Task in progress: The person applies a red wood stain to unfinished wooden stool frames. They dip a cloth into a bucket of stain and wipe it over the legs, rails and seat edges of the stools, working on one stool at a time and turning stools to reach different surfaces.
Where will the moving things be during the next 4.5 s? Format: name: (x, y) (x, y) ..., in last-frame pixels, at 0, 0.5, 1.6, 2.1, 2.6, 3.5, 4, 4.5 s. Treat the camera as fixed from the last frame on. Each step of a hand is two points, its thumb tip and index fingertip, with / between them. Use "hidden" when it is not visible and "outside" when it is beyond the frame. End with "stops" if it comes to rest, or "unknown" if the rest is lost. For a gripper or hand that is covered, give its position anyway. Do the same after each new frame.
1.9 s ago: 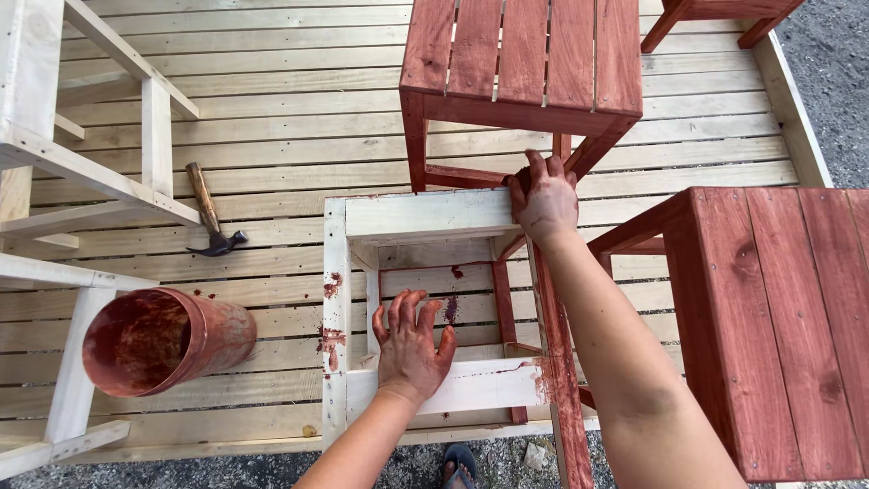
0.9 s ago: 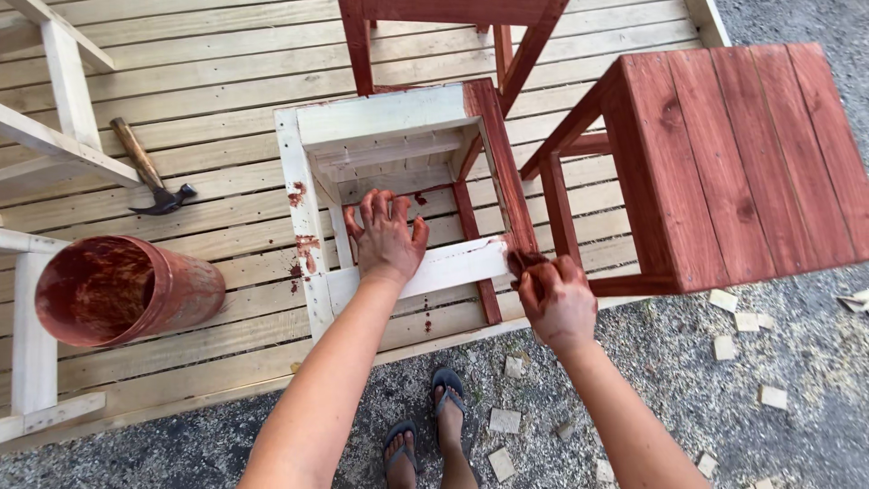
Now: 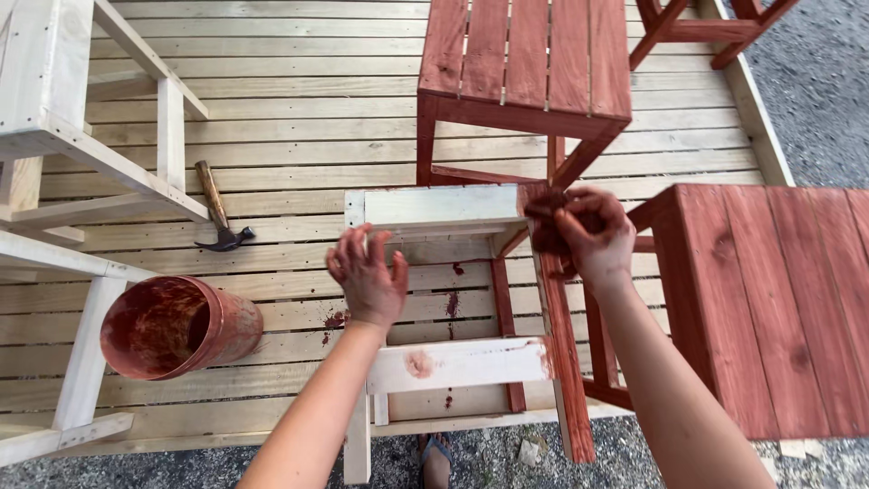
red stain-soaked cloth: (550, 221) (520, 194) (551, 200) (494, 208) (404, 208) (407, 314) (412, 408) (408, 396)
left hand: (398, 253)/(385, 237) (368, 236)/(339, 219) (374, 240)/(345, 220) (367, 236)/(338, 218) (329, 236)/(304, 227) (266, 313)/(244, 301) (270, 347)/(252, 332) (266, 347)/(249, 334)
right hand: (562, 216)/(572, 210) (504, 190)/(517, 191) (542, 195)/(552, 186) (458, 197)/(468, 198) (340, 205)/(350, 199) (361, 318)/(361, 311) (362, 402)/(367, 391) (385, 402)/(400, 386)

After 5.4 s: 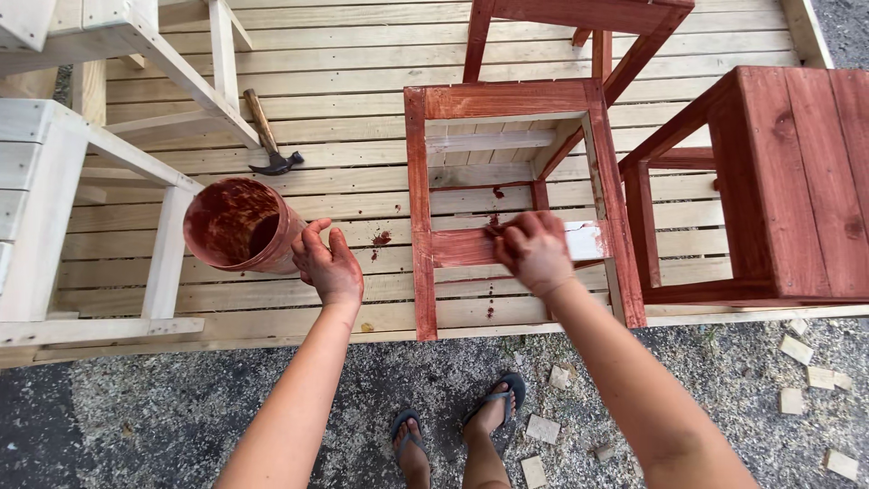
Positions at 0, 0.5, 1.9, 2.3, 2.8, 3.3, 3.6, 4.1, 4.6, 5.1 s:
red stain-soaked cloth: (513, 238) (615, 229) (606, 228) (607, 145) (598, 103) (432, 123) (421, 140) (563, 160) (461, 168) (490, 156)
left hand: (338, 231)/(328, 225) (347, 232)/(337, 226) (385, 223)/(372, 214) (373, 198)/(355, 191) (345, 185)/(335, 178) (351, 168)/(346, 165) (363, 164)/(360, 161) (417, 178)/(406, 173) (416, 190)/(402, 173) (417, 178)/(399, 167)
right hand: (499, 241)/(508, 239) (601, 226)/(615, 224) (587, 223)/(596, 222) (597, 121)/(610, 135) (575, 105)/(594, 104) (405, 125)/(413, 117) (414, 137)/(424, 139) (600, 157)/(592, 163) (476, 147)/(490, 169) (512, 147)/(514, 126)

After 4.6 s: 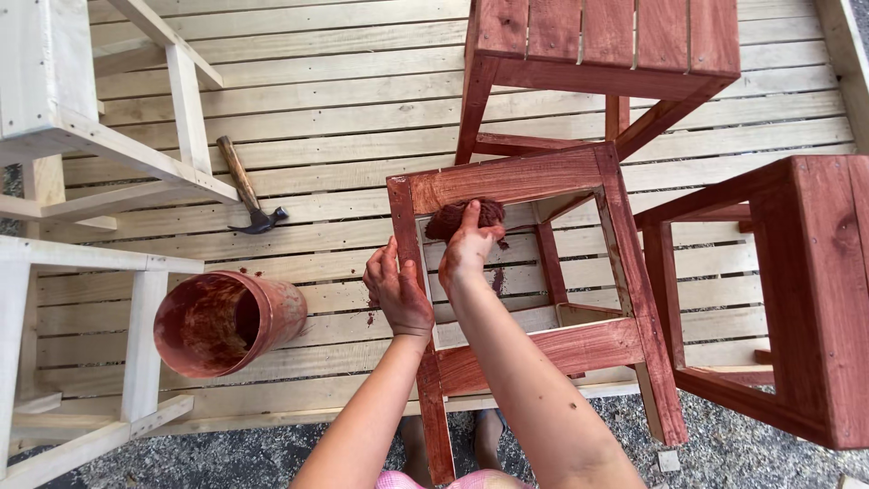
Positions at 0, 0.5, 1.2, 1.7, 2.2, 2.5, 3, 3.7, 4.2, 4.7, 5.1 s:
red stain-soaked cloth: (462, 220) (494, 211) (552, 221) (515, 215) (432, 225) (427, 225) (439, 246) (445, 253) (465, 226) (544, 208) (431, 233)
right hand: (477, 202)/(494, 217) (519, 202)/(520, 176) (575, 208)/(578, 194) (532, 199)/(558, 196) (428, 225)/(426, 231) (423, 226)/(418, 227) (441, 220)/(429, 217) (447, 226)/(433, 220) (496, 204)/(475, 198) (576, 176)/(562, 177) (426, 210)/(423, 212)

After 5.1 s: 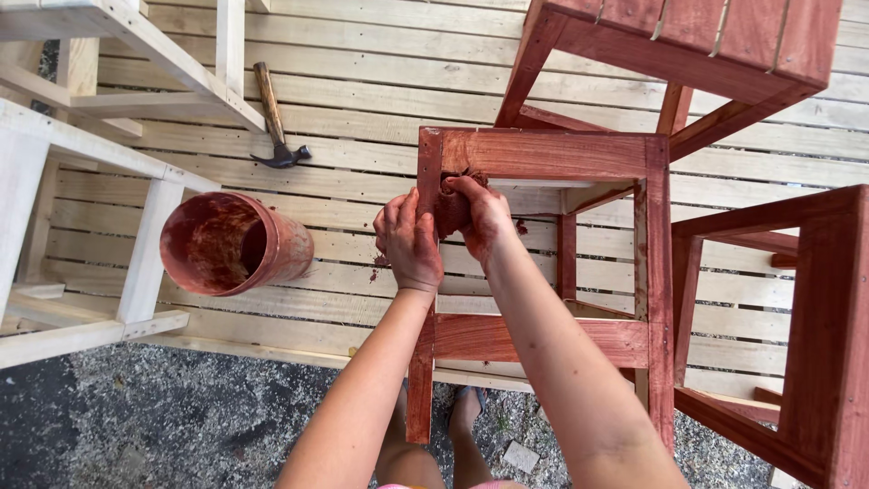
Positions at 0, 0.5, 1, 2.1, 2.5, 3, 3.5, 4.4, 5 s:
red stain-soaked cloth: (455, 204) (449, 271) (469, 259) (472, 275) (471, 267) (469, 268) (483, 293) (476, 212) (459, 276)
left hand: (429, 216)/(418, 192) (420, 217)/(415, 192) (408, 210)/(404, 191) (429, 250)/(413, 221) (423, 254)/(408, 225) (421, 253)/(409, 224) (425, 251)/(413, 224) (440, 253)/(421, 222) (439, 250)/(420, 222)
right hand: (455, 179)/(450, 180) (441, 287)/(439, 272) (472, 225)/(465, 223) (476, 312)/(454, 308) (474, 309)/(450, 308) (472, 311)/(447, 305) (491, 294)/(451, 288) (484, 192)/(473, 185) (461, 291)/(440, 277)

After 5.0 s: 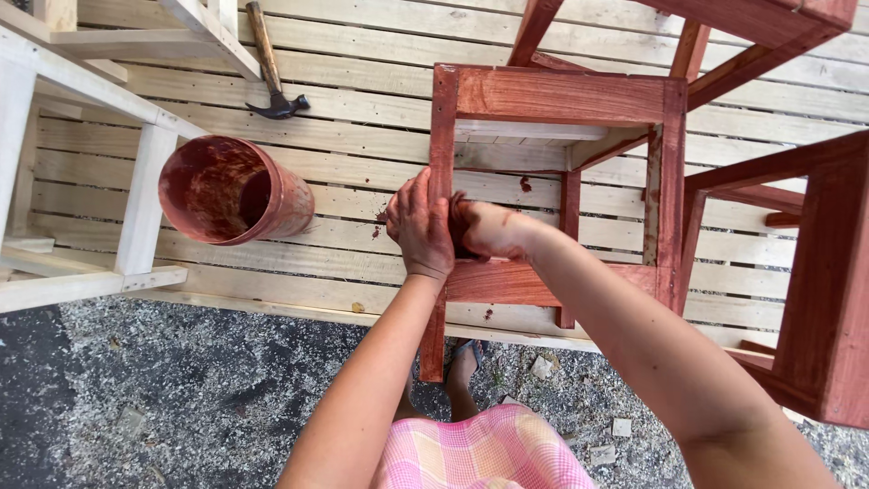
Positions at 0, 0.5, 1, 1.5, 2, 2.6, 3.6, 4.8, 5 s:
partly stained wooden stool: (550, 206) (548, 205) (541, 208) (542, 201) (543, 204) (540, 207) (523, 194) stops
red stain-soaked cloth: (464, 228) (464, 237) (595, 257) (608, 213) (615, 168) (614, 232) (598, 203) (608, 176) (599, 169)
left hand: (447, 198)/(427, 171) (441, 199)/(422, 171) (439, 201)/(419, 173) (449, 201)/(422, 171) (446, 204)/(422, 174) (446, 209)/(418, 161) (429, 184)/(406, 131) (432, 192)/(408, 141) (431, 191)/(405, 137)
right hand: (466, 242)/(445, 229) (480, 267)/(463, 257) (624, 268)/(585, 263) (642, 195)/(622, 190) (643, 180)/(636, 182) (662, 243)/(625, 245) (623, 232)/(611, 223) (657, 171)/(631, 160) (634, 169)/(619, 167)

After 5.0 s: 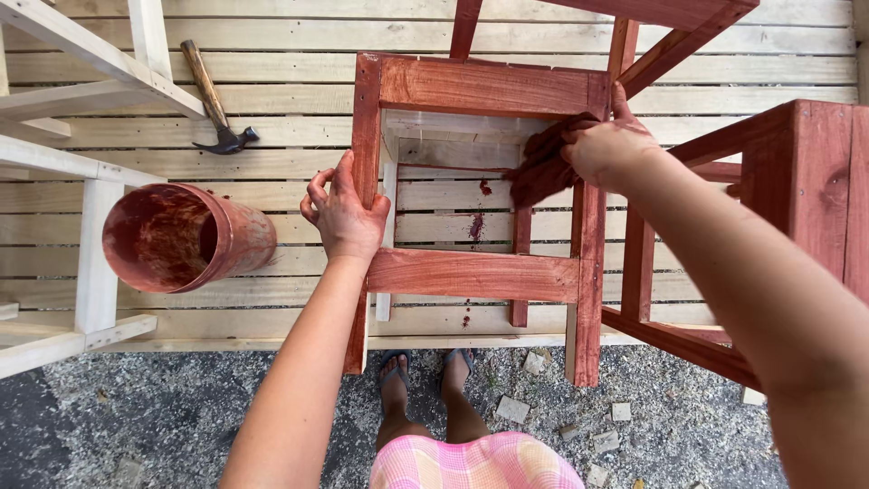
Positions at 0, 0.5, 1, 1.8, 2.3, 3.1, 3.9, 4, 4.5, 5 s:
red stain-soaked cloth: (549, 160) (549, 232) (554, 222) (519, 186) (543, 225) (557, 282) (603, 194) (582, 164) (586, 167) (580, 321)
left hand: (384, 203)/(349, 153) (383, 200)/(349, 153) (391, 194)/(356, 147) (501, 170)/(501, 140) (533, 247)/(553, 188) (499, 255)/(482, 206) (365, 258)/(315, 217) (370, 265)/(320, 223) (369, 280)/(321, 238) (378, 267)/(338, 226)
right hand: (580, 156)/(568, 156) (578, 252)/(567, 250) (610, 246)/(581, 249) (569, 197)/(552, 156) (572, 218)/(550, 193) (548, 310)/(550, 279) (608, 170)/(638, 135) (581, 155)/(603, 113) (570, 177)/(572, 155) (566, 331)/(559, 310)

